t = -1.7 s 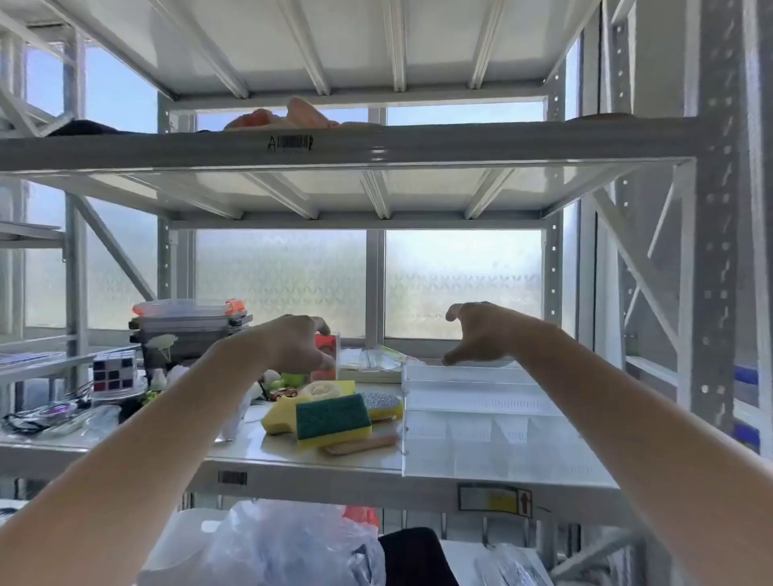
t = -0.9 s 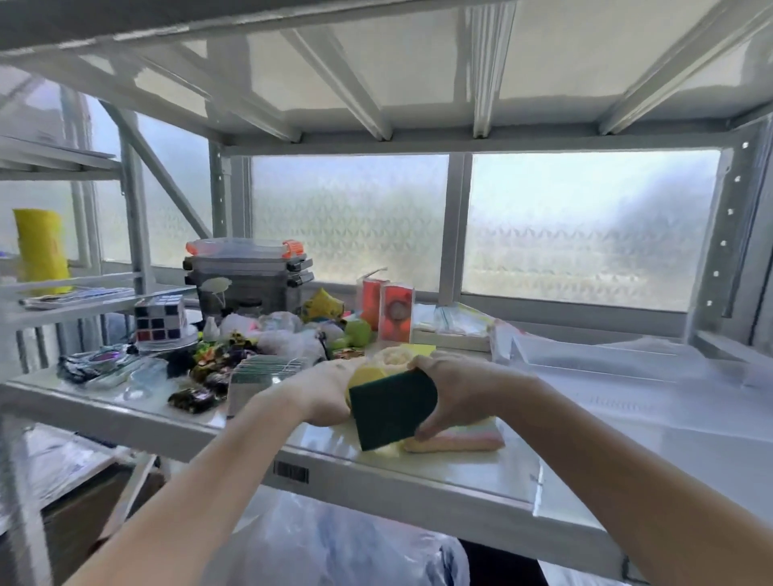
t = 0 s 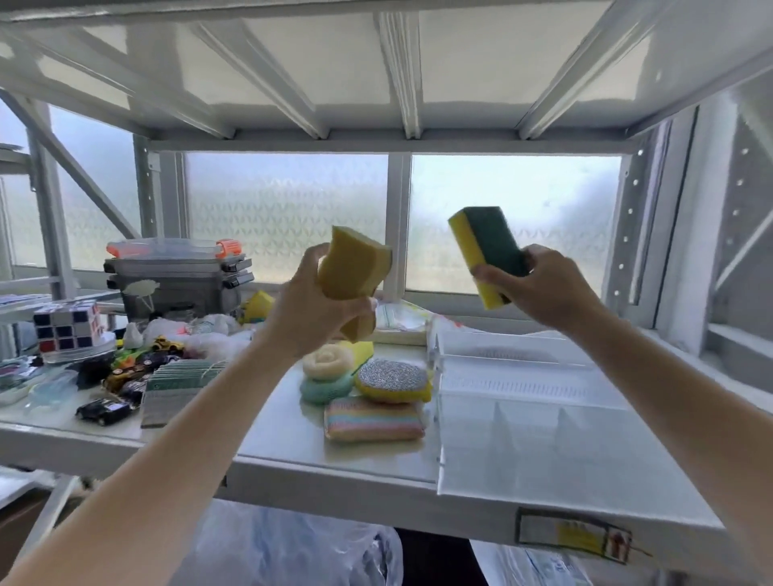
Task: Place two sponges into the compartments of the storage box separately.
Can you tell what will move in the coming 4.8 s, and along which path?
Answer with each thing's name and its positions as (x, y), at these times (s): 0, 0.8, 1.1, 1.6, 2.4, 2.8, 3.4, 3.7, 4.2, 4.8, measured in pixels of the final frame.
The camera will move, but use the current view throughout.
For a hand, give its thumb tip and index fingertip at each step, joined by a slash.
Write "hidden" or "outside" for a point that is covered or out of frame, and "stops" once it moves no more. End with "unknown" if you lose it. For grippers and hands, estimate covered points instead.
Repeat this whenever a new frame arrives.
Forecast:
rectangular green and yellow sponge: (488, 255) (652, 285) (646, 304) (648, 321) (619, 334) (625, 341) (638, 345) (636, 345) (622, 354) (622, 354)
wavy yellow and green sponge: (353, 278) (650, 365) (698, 391) (705, 399) (716, 409) (720, 446) (736, 441) (731, 441) (691, 446) (691, 446)
oval yellow and silver scrubber: (393, 379) (393, 379) (393, 379) (393, 379) (393, 379) (393, 379) (393, 379) (393, 379) (384, 379) (374, 378)
left hand: (381, 304)/(347, 250) (703, 355)/(610, 321) (723, 383)/(645, 339) (703, 409)/(697, 357) (707, 431)/(699, 372) (763, 452)/(729, 390) outside/(742, 390) outside/(735, 386) (459, 352)/(436, 317) (374, 439)/(355, 381)
right hand: (476, 268)/(503, 270) (622, 313)/(660, 293) (601, 326)/(628, 333) (598, 330)/(639, 283) (606, 335)/(624, 308) (586, 328)/(611, 291) (630, 317)/(623, 327) (622, 318)/(604, 315) (459, 303)/(459, 268) (372, 406)/(373, 365)

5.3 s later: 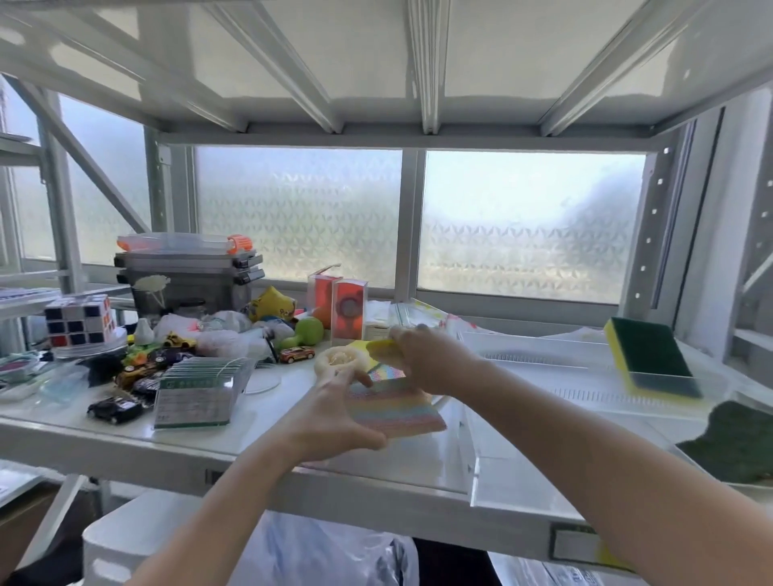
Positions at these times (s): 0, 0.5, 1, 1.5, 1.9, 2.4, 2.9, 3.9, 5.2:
rainbow striped dishcloth pad: (395, 408) (442, 310) (537, 320) (524, 330) (519, 350) (538, 361) stops
oval yellow and silver scrubber: (386, 352) (508, 243) (716, 404) (676, 455) (673, 452) (669, 442) stops
rainbow striped dishcloth pad: hidden (414, 385) (414, 385) (414, 385) (414, 385) (414, 385) (406, 397) (382, 328) (504, 341)
round cream sponge: (341, 361) (341, 361) (341, 361) (341, 361) (341, 361) (341, 361) (344, 362) (316, 302) (441, 335)
left hand: (386, 440)/(378, 385) (434, 347)/(408, 294) (525, 343)/(505, 311) (504, 349)/(501, 312) (487, 322)/(518, 311) (410, 333)/(420, 297) (358, 386)/(340, 334) (326, 302)/(319, 297) (449, 320)/(444, 329)
right hand: (405, 353)/(396, 341) (510, 241)/(502, 218) (694, 357)/(667, 327) (638, 403)/(638, 409) (634, 408)/(623, 410) (562, 322)/(562, 321) (367, 383)/(375, 365) (402, 327)/(398, 315) (512, 350)/(525, 365)

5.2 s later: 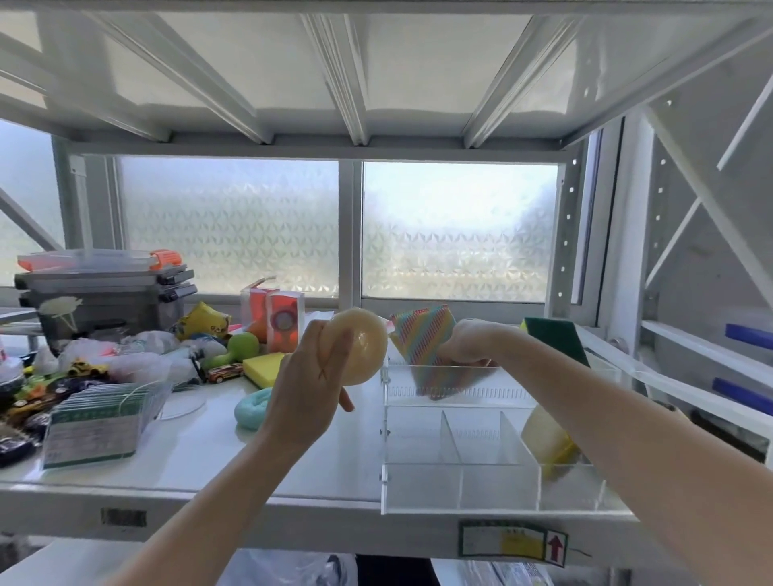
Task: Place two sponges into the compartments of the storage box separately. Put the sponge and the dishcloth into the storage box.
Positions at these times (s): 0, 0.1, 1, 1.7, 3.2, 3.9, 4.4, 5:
oval yellow and silver scrubber: (552, 440) (552, 440) (552, 440) (565, 429) hidden hidden (560, 430) (560, 430)
round cream sponge: (353, 346) (348, 347) (387, 358) (500, 436) (483, 445) stops
round teal sponge: (255, 410) (255, 410) (255, 410) (255, 410) (274, 417) (313, 360) (405, 380) (412, 427)
rectangular yellow sponge with green backing: (266, 369) (266, 369) (266, 369) (266, 369) (268, 372) (364, 304) (532, 294) (587, 313)
left hand: (353, 331)/(352, 341) (349, 333)/(348, 341) (386, 342)/(380, 342) (516, 436)/(488, 419) (283, 423)/(258, 398) (298, 349)/(304, 315) (419, 366)/(428, 333) (467, 421)/(442, 394)
right hand: (430, 355)/(443, 369) (426, 363)/(443, 371) (481, 357)/(490, 338) (555, 391)/(558, 371) (250, 386)/(276, 366) (337, 315)/(370, 300) (501, 308)/(552, 276) (552, 324)/(619, 257)

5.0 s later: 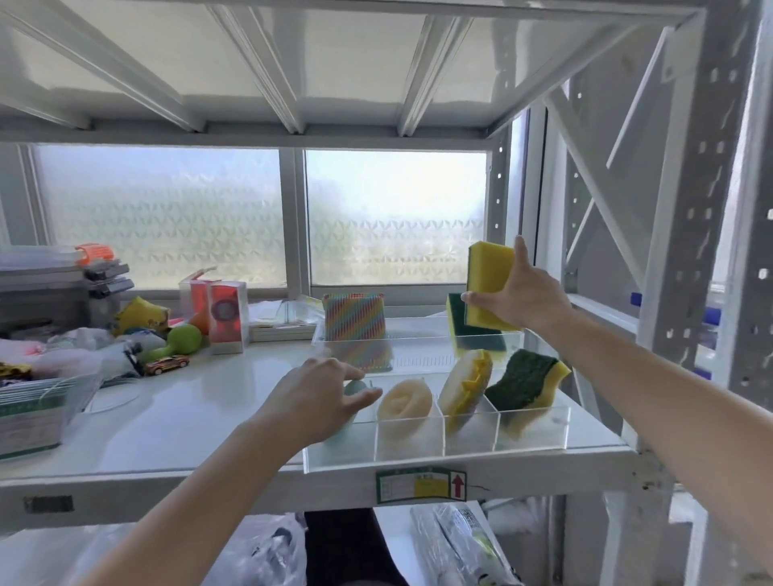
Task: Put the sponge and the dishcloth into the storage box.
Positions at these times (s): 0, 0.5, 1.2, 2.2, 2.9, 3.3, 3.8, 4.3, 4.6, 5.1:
rectangular green and yellow sponge: (471, 327) (471, 327) (471, 327) (464, 329) (451, 309) (452, 310) (452, 316) (462, 316) (462, 320) (467, 321)
round teal sponge: (350, 401) (352, 421) stops
rectangular yellow sponge with green backing: (494, 285) (472, 301) (475, 307) (471, 297) (488, 286) (485, 274) (466, 317) (470, 328) (468, 334) (474, 335)
left hand: (383, 384)/(366, 364) (390, 371)/(379, 335) (405, 347)/(393, 321) (481, 317)/(465, 301) (439, 322)/(444, 287) (431, 306)/(431, 291) (438, 315)/(445, 301) (448, 330)/(441, 292) (451, 332)/(445, 292) (449, 330)/(453, 307)
right hand: (462, 296)/(518, 234) (441, 308)/(481, 264) (438, 305)/(483, 267) (449, 281)/(484, 276) (488, 257)/(501, 269) (506, 272)/(502, 256) (483, 317)/(484, 314) (489, 297)/(486, 313) (492, 305)/(486, 311) (498, 330)/(486, 309)

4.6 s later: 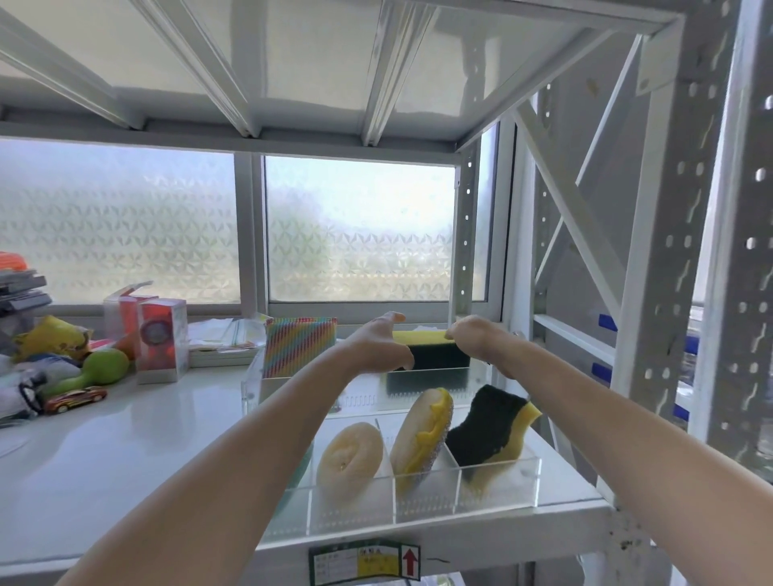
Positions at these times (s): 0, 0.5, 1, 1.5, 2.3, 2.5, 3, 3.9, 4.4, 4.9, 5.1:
rectangular green and yellow sponge: (423, 349) (428, 351) (427, 353) (430, 354) (397, 361) stops
rainbow striped dishcloth pad: (298, 356) (298, 356) (298, 356) (298, 356) (298, 356) (297, 366) (300, 341) (317, 356) (308, 367) stops
left hand: (410, 364)/(406, 317) (408, 362)/(414, 335) (406, 361)/(421, 331) (408, 356)/(419, 331) (332, 306)/(320, 275) (271, 331)/(266, 337) (309, 322)/(307, 308) (293, 345)/(307, 330) (288, 339)/(310, 342) (286, 338)/(302, 338) (332, 328)/(332, 298)
right hand: (456, 332)/(451, 338) (462, 361)/(450, 336) (458, 360)/(440, 339) (458, 358)/(435, 336) (386, 315)/(385, 293) (321, 334)/(338, 314) (325, 338)/(338, 308) (343, 323)/(341, 324) (341, 337)/(341, 355) (342, 327)/(344, 323) (421, 323)/(396, 300)

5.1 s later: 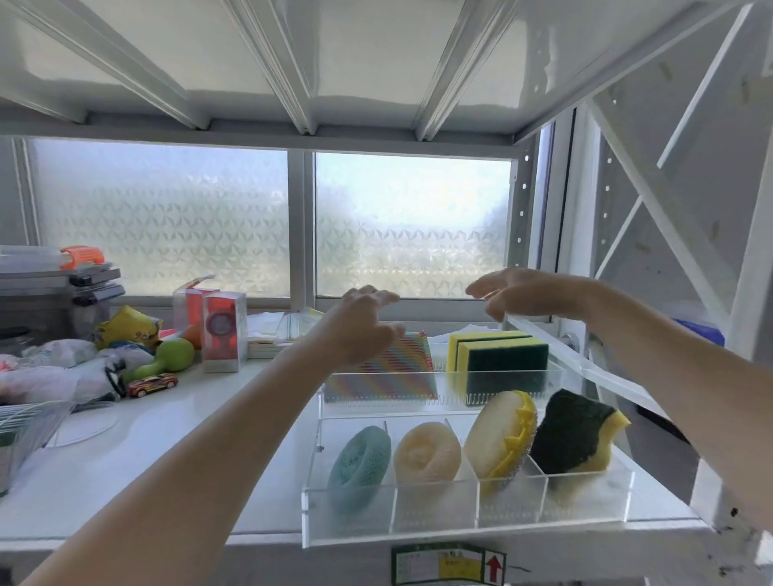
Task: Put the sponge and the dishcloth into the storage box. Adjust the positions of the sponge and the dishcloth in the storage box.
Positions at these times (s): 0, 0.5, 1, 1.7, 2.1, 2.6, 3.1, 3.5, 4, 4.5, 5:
rectangular green and yellow sponge: (488, 352) (495, 348) (497, 351) (504, 353) stops
wavy yellow and green sponge: (579, 439) (579, 439) (579, 439) (579, 439) (567, 443) (576, 441) (575, 444) (575, 446) (581, 445) (612, 457) (612, 457)
oval yellow and silver scrubber: (501, 437) (501, 437) (501, 437) (501, 437) (514, 430) (534, 430) (521, 422) (522, 431) (531, 439) (513, 464) (513, 464)
left hand: (403, 325)/(399, 295) (472, 359)/(455, 331) (476, 365)/(467, 338) (570, 418)/(538, 349) (546, 448)/(553, 392) (572, 450)/(558, 397) (553, 444)/(539, 393) (545, 455)/(523, 416) (576, 467)/(553, 397) (455, 405)/(434, 363) (396, 470)/(392, 409)
right hand: (492, 322)/(462, 298) (533, 363)/(504, 327) (531, 367)/(509, 339) (573, 382)/(564, 351) (569, 415)/(574, 393) (568, 419)/(570, 391) (568, 418)/(576, 397) (563, 416)/(575, 401) (572, 405)/(573, 398) (512, 355)/(511, 324) (405, 473)/(428, 435)

